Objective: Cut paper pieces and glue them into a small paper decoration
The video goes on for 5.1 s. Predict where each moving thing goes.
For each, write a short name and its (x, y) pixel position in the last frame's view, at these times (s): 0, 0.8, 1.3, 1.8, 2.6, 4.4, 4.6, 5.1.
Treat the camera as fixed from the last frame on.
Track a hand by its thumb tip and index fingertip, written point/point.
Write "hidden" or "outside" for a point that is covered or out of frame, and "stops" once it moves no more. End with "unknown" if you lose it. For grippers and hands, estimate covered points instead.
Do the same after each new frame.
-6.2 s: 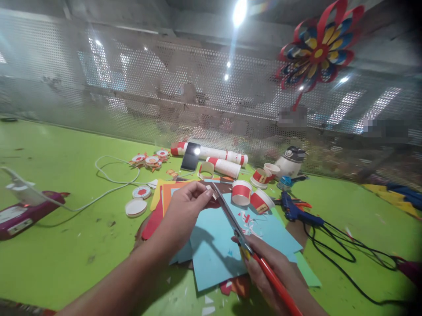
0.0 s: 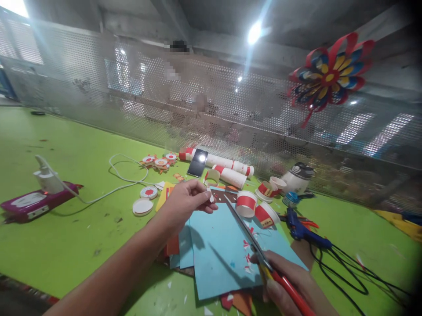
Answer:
red and yellow handled scissors: hidden (279, 246) (300, 238) (294, 235) (305, 238) (305, 236) (305, 236) (283, 239)
small white and red paper piece: (211, 197) (224, 212) hidden hidden hidden hidden hidden hidden
small white and red paper strip: hidden hidden hidden hidden hidden hidden (268, 242) (257, 241)
left hand: (217, 193)/(209, 198) (228, 220)/(225, 213) (222, 224)/(219, 224) (220, 214)/(220, 211) (223, 222)/(226, 221) (268, 250)/(266, 255) (273, 249)/(269, 249) (260, 263)/(258, 246)

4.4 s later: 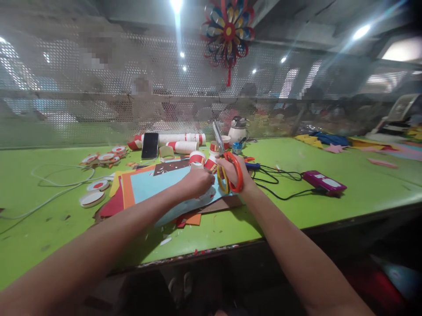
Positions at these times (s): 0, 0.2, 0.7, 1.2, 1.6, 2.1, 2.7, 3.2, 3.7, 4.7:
red and yellow handled scissors: (224, 160) (222, 159) (210, 168) (209, 170) (202, 173) (204, 170) (185, 162) (173, 159) (172, 164) (174, 194)
small white and red paper strip: hidden (202, 175) (185, 173) (186, 179) (188, 177) (192, 176) (172, 168) (160, 161) (160, 165) (132, 152)
left hand: (210, 183)/(210, 187) (205, 177)/(205, 180) (186, 185)/(189, 177) (184, 180)/(183, 180) (185, 183)/(187, 181) (183, 182)/(187, 166) (173, 169)/(179, 170) (161, 162)/(164, 162) (158, 160)/(161, 160) (130, 145)/(133, 148)
right hand: (219, 160)/(219, 164) (217, 161)/(217, 166) (205, 172)/(212, 178) (201, 173)/(200, 168) (194, 178)/(190, 180) (194, 180)/(192, 173) (174, 170)/(175, 159) (162, 164)/(163, 155) (160, 168)/(163, 161) (161, 196)/(171, 202)

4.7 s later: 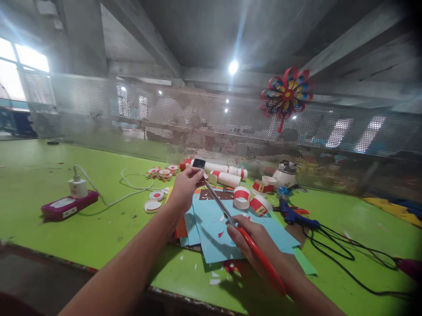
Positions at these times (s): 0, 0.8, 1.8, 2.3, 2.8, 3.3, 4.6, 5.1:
right hand: (227, 227)/(230, 235) (226, 227)/(227, 229) (223, 228)/(225, 230) stops

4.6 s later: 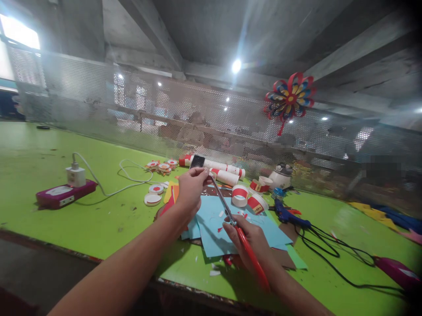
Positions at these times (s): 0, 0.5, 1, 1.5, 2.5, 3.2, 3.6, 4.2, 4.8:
red and yellow handled scissors: (236, 226) (237, 225) (239, 221) (240, 223) (240, 223) (241, 224) (241, 225) (235, 236) (241, 224)
right hand: (224, 224)/(223, 223) (226, 224)/(225, 225) (234, 220)/(234, 235) (234, 221)/(235, 236) (233, 222)/(230, 232) (232, 223)/(228, 230) (231, 226)/(229, 232) (228, 236)/(227, 239) (234, 227)/(228, 220)

